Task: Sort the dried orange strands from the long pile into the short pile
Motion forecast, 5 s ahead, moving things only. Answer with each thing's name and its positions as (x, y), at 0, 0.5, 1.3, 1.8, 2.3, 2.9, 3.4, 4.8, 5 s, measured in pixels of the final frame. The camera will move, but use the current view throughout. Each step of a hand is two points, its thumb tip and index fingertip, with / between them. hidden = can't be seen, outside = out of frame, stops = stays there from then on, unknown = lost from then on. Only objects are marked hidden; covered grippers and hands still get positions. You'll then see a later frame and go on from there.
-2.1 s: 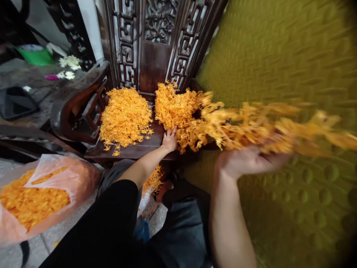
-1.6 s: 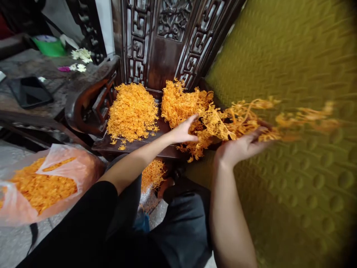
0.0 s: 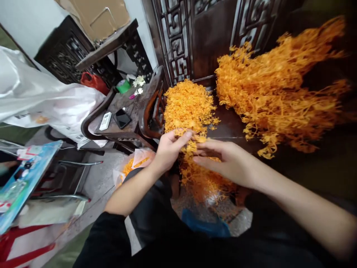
dried orange branching strand: (192, 147) (181, 147) (181, 150) (180, 154) (168, 149) (186, 162) (183, 160) (181, 156) (181, 158)
left hand: (194, 133)/(196, 135) (189, 141)/(187, 139) (191, 146)/(190, 148) (194, 146)/(191, 156) (174, 129)/(174, 140) (204, 155)/(192, 166) (198, 157)/(189, 165) (185, 129)/(180, 126) (184, 126)/(179, 124)
right hand: (192, 158)/(196, 154) (186, 143)/(187, 141) (188, 139)/(186, 136) (190, 145)/(191, 146) unknown

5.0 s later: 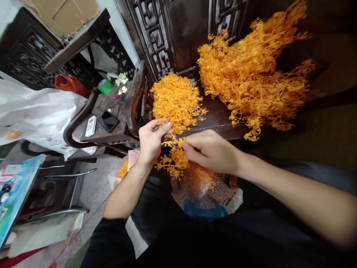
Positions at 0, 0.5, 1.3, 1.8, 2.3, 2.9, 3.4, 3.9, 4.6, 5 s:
dried orange branching strand: (174, 154) (178, 154) (171, 155) (176, 152) (174, 165) (172, 148) (178, 140) (176, 139) (180, 140) (178, 143)
left hand: (173, 120)/(168, 119) (178, 124)/(173, 122) (178, 124)/(168, 126) (175, 126)/(166, 127) (184, 129)/(173, 137) (148, 114)/(152, 121) (167, 116)/(177, 119) (180, 134)/(179, 127) (179, 125)/(174, 131) (185, 128)/(182, 130)
right hand: (183, 147)/(202, 157) (201, 108)/(201, 115) (188, 87)/(184, 92) (179, 146)/(177, 143) (202, 101)/(208, 101) (168, 133)/(159, 138) (181, 130)/(178, 127) (190, 134)/(182, 116) (221, 95)/(226, 96) (181, 133)/(193, 141)

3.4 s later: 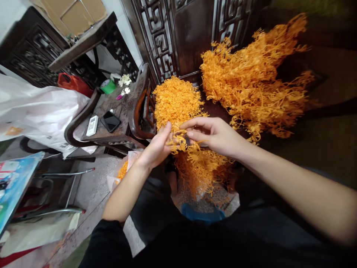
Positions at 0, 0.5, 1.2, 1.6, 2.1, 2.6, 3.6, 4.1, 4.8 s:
dried orange branching strand: (180, 144) (179, 143) (182, 144) (181, 147) (178, 169) (190, 147) (184, 143) (177, 134) (187, 144)
left hand: (171, 120)/(180, 123) (183, 138)/(181, 131) (182, 129)/(176, 136) (188, 133)/(185, 134) (168, 126)/(165, 130) (195, 151)/(183, 112) (182, 128)/(182, 125) (178, 127)/(169, 113) (190, 135)/(183, 130)
right hand: (184, 135)/(180, 131) (193, 139)/(185, 120) (224, 103)/(229, 104) (184, 138)/(195, 146) (183, 185)/(201, 188) (190, 147)/(186, 144) (230, 102)/(242, 114) (193, 128)/(197, 138) (185, 132)/(200, 145)

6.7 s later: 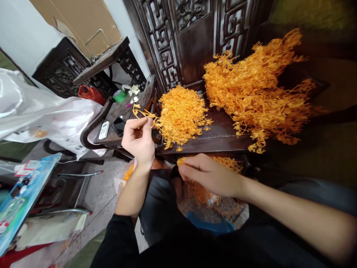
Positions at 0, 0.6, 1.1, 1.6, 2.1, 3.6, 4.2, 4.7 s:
dried orange branching strand: (153, 121) (167, 159) (165, 161) (183, 153) (168, 154) (193, 157) (188, 149) (187, 144)
left hand: (150, 119)/(148, 121) (169, 146)/(170, 147) (170, 146)/(172, 144) (182, 145)/(184, 143) (149, 119)/(163, 119) (191, 151)/(185, 122) (186, 138)/(186, 130) (197, 148)/(194, 139)
right hand: (179, 167)/(189, 179) (181, 108)/(181, 109) (169, 86)/(175, 92) unknown

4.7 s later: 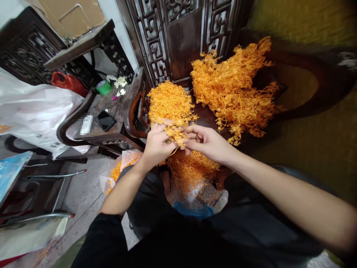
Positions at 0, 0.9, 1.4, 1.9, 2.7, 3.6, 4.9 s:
dried orange branching strand: (177, 137) (169, 160) (180, 137) (156, 132) (160, 148) (150, 154) (173, 160)
left hand: (186, 141)/(183, 132) (185, 143)/(180, 144) (184, 137)/(184, 130) (153, 116)/(157, 122) (158, 122)/(160, 127) (155, 129)/(153, 137) (183, 156)/(177, 165)
right hand: (180, 145)/(181, 141) (182, 139)/(186, 139) (183, 136)/(183, 139) (196, 126)/(193, 129) (224, 96)/(223, 108) (227, 93)/(235, 99) (189, 160)/(181, 149)

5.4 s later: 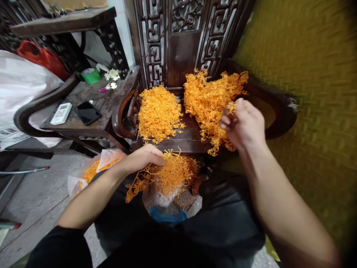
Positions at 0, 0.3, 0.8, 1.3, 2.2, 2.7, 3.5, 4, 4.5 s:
dried orange branching strand: (153, 170) (165, 158) (172, 147) (172, 147) (175, 151) (180, 153) (164, 146) (165, 150) (196, 152)
left hand: (166, 163)/(156, 170) (172, 144)/(168, 156) (180, 146)/(174, 156) (172, 154)/(164, 159) (174, 148)/(170, 156) (180, 156)/(175, 163) (156, 134)/(157, 134) (160, 136)/(161, 139) (176, 144)/(174, 156)
right hand: (228, 101)/(228, 114) (195, 126)/(199, 135) (181, 141)/(183, 142) (176, 150)/(180, 153) (178, 147)/(175, 146) (223, 113)/(223, 117) (194, 124)/(194, 142) (169, 157)/(169, 157) (186, 142)/(189, 150)

